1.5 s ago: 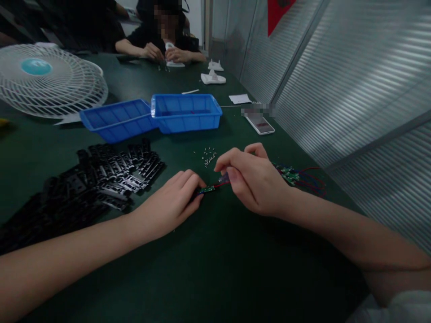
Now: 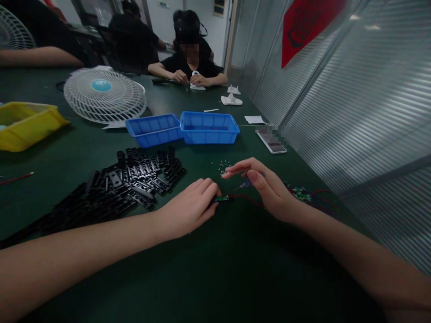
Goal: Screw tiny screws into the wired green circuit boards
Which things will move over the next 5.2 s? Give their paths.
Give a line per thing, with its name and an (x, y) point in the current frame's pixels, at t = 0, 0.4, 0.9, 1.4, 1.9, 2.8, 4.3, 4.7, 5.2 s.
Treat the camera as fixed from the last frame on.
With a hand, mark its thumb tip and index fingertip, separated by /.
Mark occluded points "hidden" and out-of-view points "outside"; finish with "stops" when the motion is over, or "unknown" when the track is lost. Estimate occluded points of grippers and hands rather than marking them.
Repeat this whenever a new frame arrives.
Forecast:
small purple-handled screwdriver: (246, 184) (254, 186) (252, 188) (250, 190) (255, 194) (251, 189) stops
right hand: (248, 173)/(232, 173) (261, 169)/(255, 196) (249, 181)/(240, 188) (254, 187)/(248, 182) (246, 196)/(262, 194) (255, 188)/(249, 179) (245, 183)/(256, 189) (251, 183)/(245, 178) (251, 184)/(249, 186)

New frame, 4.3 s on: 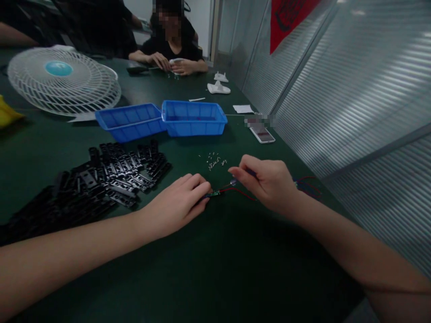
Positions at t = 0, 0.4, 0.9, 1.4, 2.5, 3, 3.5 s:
right hand: (232, 175)/(243, 180) (238, 174)/(231, 170) (238, 175)/(237, 177) (236, 180)/(248, 185) (237, 175)/(234, 171) (241, 178)/(235, 170) (233, 180)/(247, 185)

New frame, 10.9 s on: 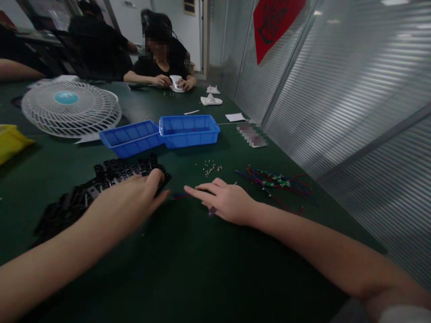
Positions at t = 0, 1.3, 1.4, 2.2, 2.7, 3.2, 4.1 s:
small purple-handled screwdriver: (217, 205) (220, 192) (220, 193) (216, 197) (220, 198) stops
black plastic mounting strip: (164, 180) (206, 201) (206, 201) (206, 201) (198, 206) (202, 207) (206, 203)
left hand: (162, 192)/(156, 182) (172, 218)/(197, 202) (173, 219)/(198, 205) (183, 207)/(189, 202) (183, 208)/(188, 202) (186, 212)/(191, 209) (201, 207)/(197, 205)
right hand: (209, 203)/(188, 187) (217, 196)/(207, 191) (217, 196)/(207, 192) (217, 203)/(205, 198) (217, 204)/(209, 199) (216, 206)/(212, 203) (214, 205)/(207, 198)

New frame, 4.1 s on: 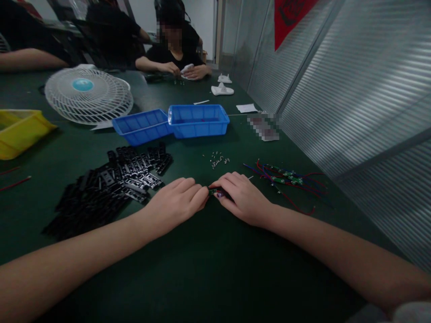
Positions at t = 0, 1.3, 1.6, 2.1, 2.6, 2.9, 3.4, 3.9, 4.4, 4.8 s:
small purple-handled screwdriver: (226, 191) (228, 192) (231, 190) (232, 201) (235, 194) (234, 198) stops
left hand: (207, 198)/(203, 195) (210, 201)/(205, 198) (209, 197)/(204, 194) (209, 197)/(205, 198) (204, 165)/(201, 160) (210, 159)/(207, 156) (214, 157)/(217, 152) (204, 162)/(208, 156) (202, 159)/(203, 156) (207, 159)/(205, 157)

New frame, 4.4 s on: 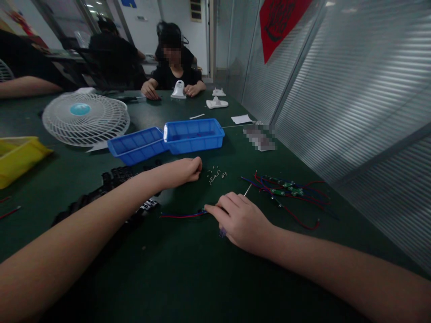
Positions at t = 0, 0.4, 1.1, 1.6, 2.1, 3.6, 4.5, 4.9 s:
small purple-handled screwdriver: (232, 217) (231, 217) (230, 217) (231, 218) (234, 219) (232, 223) (233, 224) (245, 196)
left hand: (199, 175)/(199, 172) (204, 175)/(201, 172) (205, 176)/(205, 172) (212, 176)/(209, 176) (208, 220)/(203, 227) (204, 229)/(204, 227) (204, 231)/(206, 226) (203, 227)/(209, 212)
right hand: (220, 217)/(207, 206) (220, 218)/(206, 206) (220, 218)/(206, 205) (222, 218)/(206, 205) (219, 221)/(213, 211) (215, 224)/(213, 221) (217, 225)/(216, 221) (228, 196)/(229, 194)

